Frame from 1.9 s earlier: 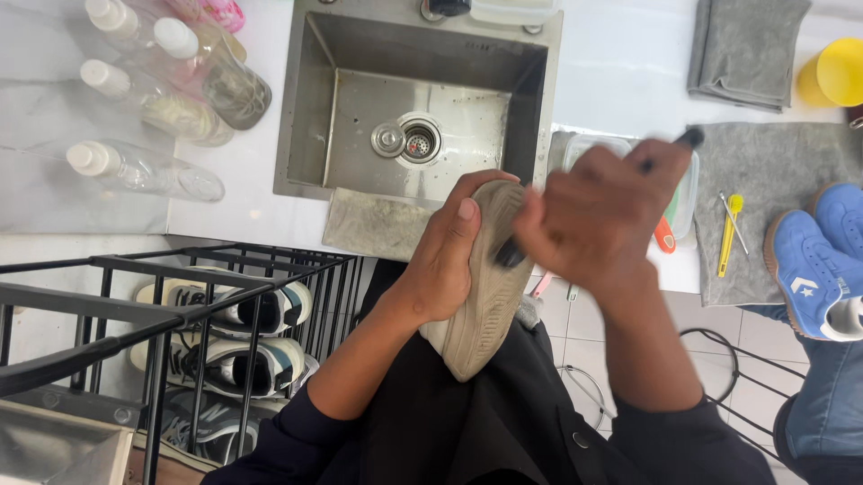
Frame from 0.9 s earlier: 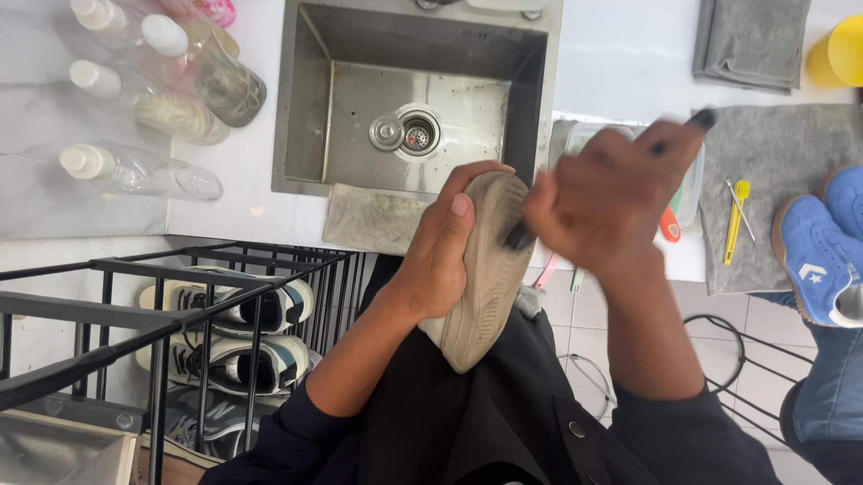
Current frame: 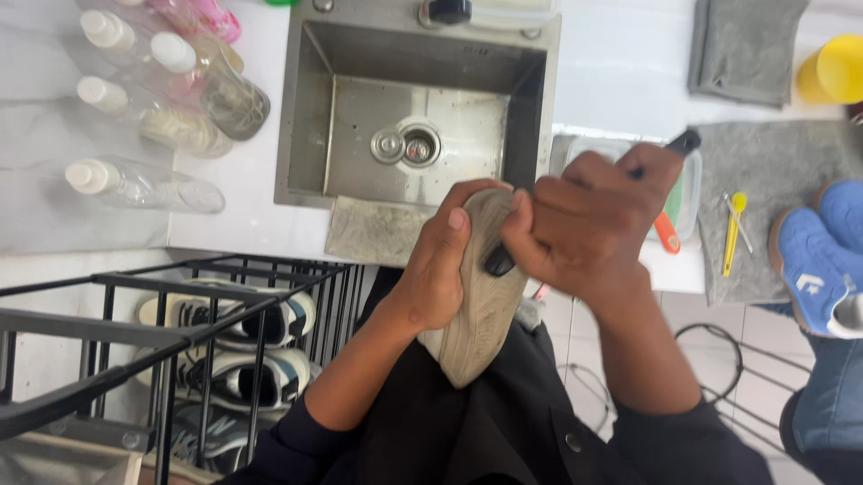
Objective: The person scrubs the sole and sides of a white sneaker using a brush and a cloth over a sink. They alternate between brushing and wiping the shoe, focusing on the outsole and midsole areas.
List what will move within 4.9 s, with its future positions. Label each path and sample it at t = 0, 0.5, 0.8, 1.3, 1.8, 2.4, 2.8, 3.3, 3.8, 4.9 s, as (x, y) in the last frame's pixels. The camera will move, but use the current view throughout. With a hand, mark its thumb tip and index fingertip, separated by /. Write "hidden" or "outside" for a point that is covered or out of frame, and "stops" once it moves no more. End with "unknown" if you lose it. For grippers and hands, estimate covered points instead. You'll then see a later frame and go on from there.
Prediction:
white sneaker with beige sole: (483, 292) (493, 292) (496, 289) (513, 292) (509, 292) (501, 301) (511, 295) (514, 298) (479, 272) (470, 337)
black-handled brush: (593, 201) (604, 189) (610, 165) (634, 172) (640, 166) (618, 189) (646, 170) (648, 185) (562, 209) (510, 303)
crumpled grey cloth: (527, 315) (527, 315) (527, 315) (527, 315) (527, 315) (527, 315) (527, 315) (527, 315) (527, 315) (509, 223)
left hand: (457, 219)/(507, 197) (474, 218)/(523, 196) (478, 214)/(524, 194) (495, 221)/(534, 200) (500, 223)/(541, 203) (485, 224)/(530, 210) (494, 225)/(539, 206) (498, 225)/(537, 205) (421, 196)/(476, 168) (453, 217)/(499, 183)
right hand: (528, 186)/(553, 250) (535, 178)/(558, 237) (543, 159)/(574, 208) (563, 158)/(592, 219) (575, 156)/(609, 220) (552, 183)/(573, 229) (594, 154)/(620, 221) (596, 168)/(611, 228) (589, 208)/(560, 231) (457, 296)/(498, 298)

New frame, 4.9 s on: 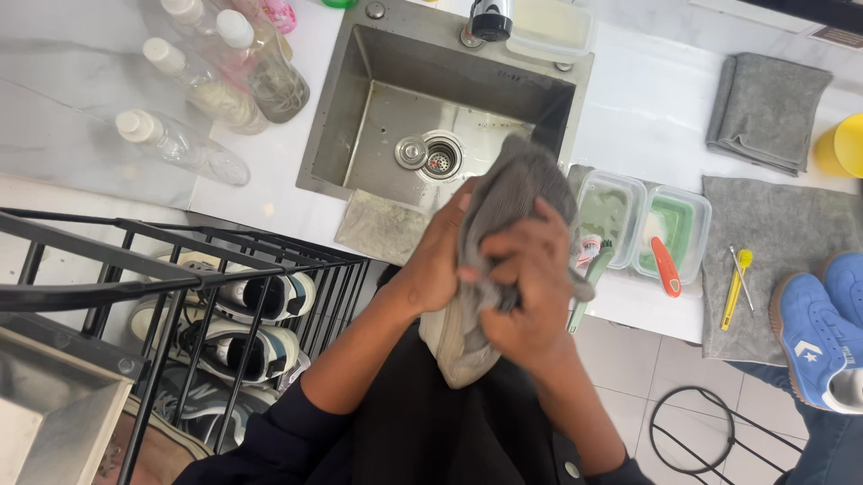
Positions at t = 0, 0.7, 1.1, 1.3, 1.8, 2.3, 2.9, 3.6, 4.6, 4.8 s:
white sneaker with beige sole: (462, 323) (436, 264) (473, 247) (486, 244) (529, 251) (627, 302) (636, 292) (557, 275) (529, 276) (524, 274)
black-handled brush: (506, 294) (538, 210) (523, 259) (545, 263) (590, 270) (640, 244) (668, 245) (656, 263) (635, 271) (622, 263)
crumpled grey cloth: (516, 222) (506, 283) (538, 329) stops
left hand: (465, 205)/(512, 186) (382, 191)/(442, 163) (429, 181)/(499, 165) (447, 188)/(515, 176) (511, 222)/(562, 208) (650, 303)/(695, 298) (672, 253)/(697, 278) (568, 204)/(602, 219) (531, 207)/(564, 214) (529, 202)/(562, 210)
right hand: (457, 278)/(495, 288) (493, 235)/(529, 249) (500, 275)/(516, 282) (515, 269)/(530, 283) (588, 289)/(582, 277) (630, 257)/(635, 249) (666, 253)/(675, 246) (637, 228)/(624, 273) (626, 244)/(606, 289) (609, 234)/(591, 275)

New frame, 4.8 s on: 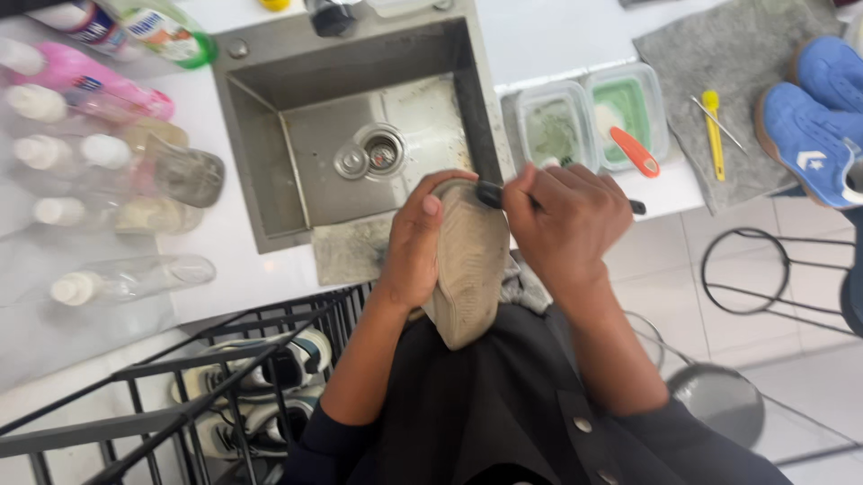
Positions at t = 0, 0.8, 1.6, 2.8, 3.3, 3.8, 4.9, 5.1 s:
black-handled brush: (560, 201) (549, 203) (579, 203) (584, 209) (579, 166) (556, 140) (553, 204) (549, 211)
left hand: (433, 197)/(477, 180) (426, 198)/(466, 175) (432, 208)/(489, 189) (438, 206)/(496, 187) (446, 206)/(504, 189) (446, 200)/(498, 191) stops
right hand: (533, 180)/(538, 226) (522, 182)/(527, 229) (560, 180)/(562, 230) (571, 182)/(573, 233) (555, 136)/(548, 199) (513, 119)/(526, 180) (567, 186)/(557, 234) (568, 197)/(557, 245)

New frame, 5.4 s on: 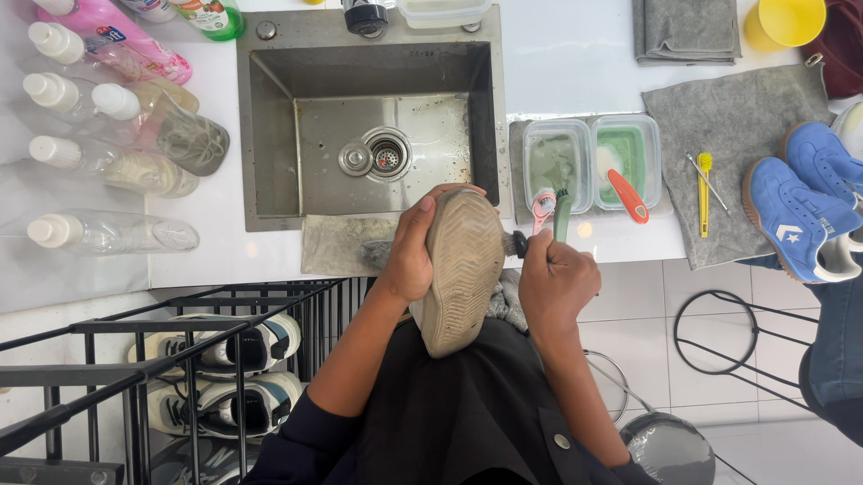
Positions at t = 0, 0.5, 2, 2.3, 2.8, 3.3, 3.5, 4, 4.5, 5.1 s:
white sneaker with beige sole: (461, 272) (466, 276) (462, 276) (458, 273) (448, 272) (444, 272) (447, 273) (442, 273) (448, 268) (462, 273)
black-handled brush: (534, 251) (570, 225) (562, 203) (553, 180) (540, 180) (551, 223) (551, 201) (530, 176) (547, 231) (549, 168)
left hand: (431, 211)/(487, 205) (437, 207)/(490, 203) (434, 214)/(488, 203) (427, 207)/(477, 199) (413, 206)/(463, 195) (410, 205)/(465, 195) (417, 206)/(470, 196) (406, 208)/(456, 205) (416, 203)/(469, 199) (435, 203)/(482, 210)
right hand: (555, 241)/(538, 286) (564, 197)/(550, 253) (549, 178)/(549, 234) (531, 153)/(529, 212) (515, 158)/(517, 212) (545, 200)/(535, 250) (532, 175)/(523, 228) (500, 153)/(509, 208) (541, 206)/(536, 256) (510, 148)/(520, 202)

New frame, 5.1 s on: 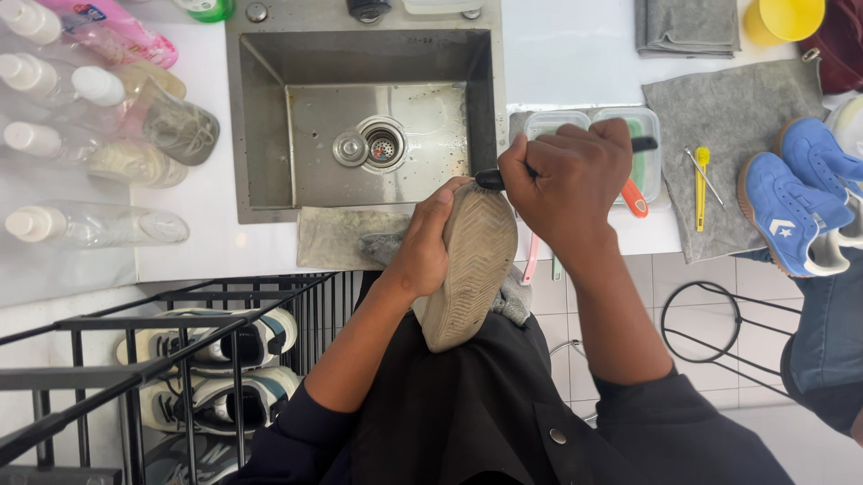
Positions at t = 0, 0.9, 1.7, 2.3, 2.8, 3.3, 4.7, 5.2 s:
white sneaker with beige sole: (473, 268) (473, 269) (475, 276) (462, 286) (455, 275) (456, 276) (456, 267) (417, 252)
black-handled brush: (566, 162) (548, 132) (551, 148) (500, 211) (519, 196) (504, 212) (494, 222) (491, 263)
left hand: (447, 197)/(494, 203) (453, 193)/(495, 197) (455, 194)/(501, 201) (452, 191)/(487, 193) (446, 184)/(482, 185) (448, 181)/(466, 185) (442, 183)/(468, 190) (366, 189)/(406, 185)
right hand: (527, 140)/(535, 196) (494, 135)/(534, 180) (492, 150)/(529, 195) (439, 246)/(469, 245) (441, 258)/(472, 246) (447, 249)/(479, 242) (440, 246)/(474, 252) (462, 296)/(491, 278)

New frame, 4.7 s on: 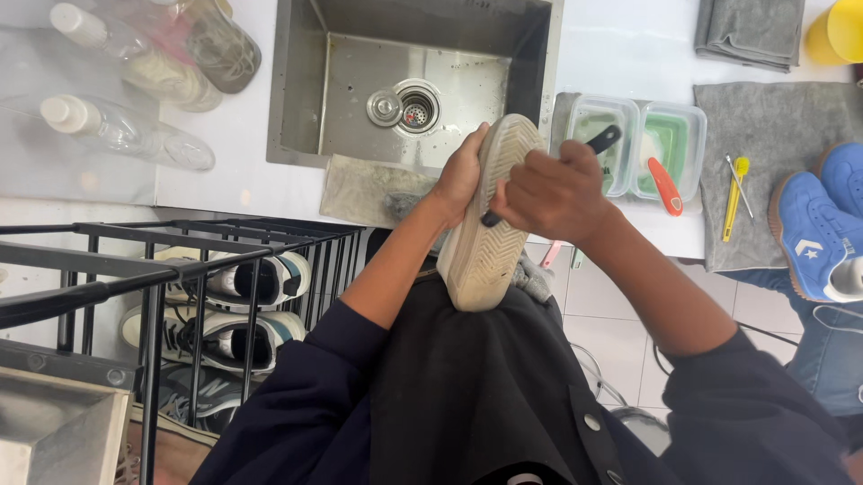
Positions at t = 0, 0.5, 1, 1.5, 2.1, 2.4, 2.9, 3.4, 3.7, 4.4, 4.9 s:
white sneaker with beige sole: (491, 229) (460, 204) (433, 218) (406, 211) (435, 234) (448, 235) (450, 220) (462, 223) (459, 221) (458, 220) (452, 221)
black-handled brush: (553, 176) (528, 230) (497, 221) (533, 270) (412, 249) (465, 63) (534, 137) (540, 156) (493, 120) (491, 138) (487, 194)
crumpled grey cloth: (531, 278) (531, 278) (481, 214) (481, 227) (440, 177) (477, 190) (489, 191) (512, 113) (469, 94) (471, 89) (464, 120)
left hand: (494, 138)/(516, 153) (421, 128)/(458, 134) (376, 151)/(409, 147) (352, 146)/(381, 142) (405, 140)/(446, 149) (432, 147)/(467, 142) (410, 152)/(454, 167) (424, 162)/(455, 188) (421, 153)/(457, 187) (415, 157)/(449, 185) (414, 153)/(446, 164)
right hand: (494, 194)/(524, 208) (495, 257)/(523, 247) (483, 261)/(501, 241) (492, 284)/(517, 274) (412, 230)/(421, 246) (457, 98)/(470, 98) (515, 145)/(519, 154) (508, 138)/(528, 139) (467, 129)/(496, 138) (471, 125)/(488, 140) (483, 179)/(478, 201)

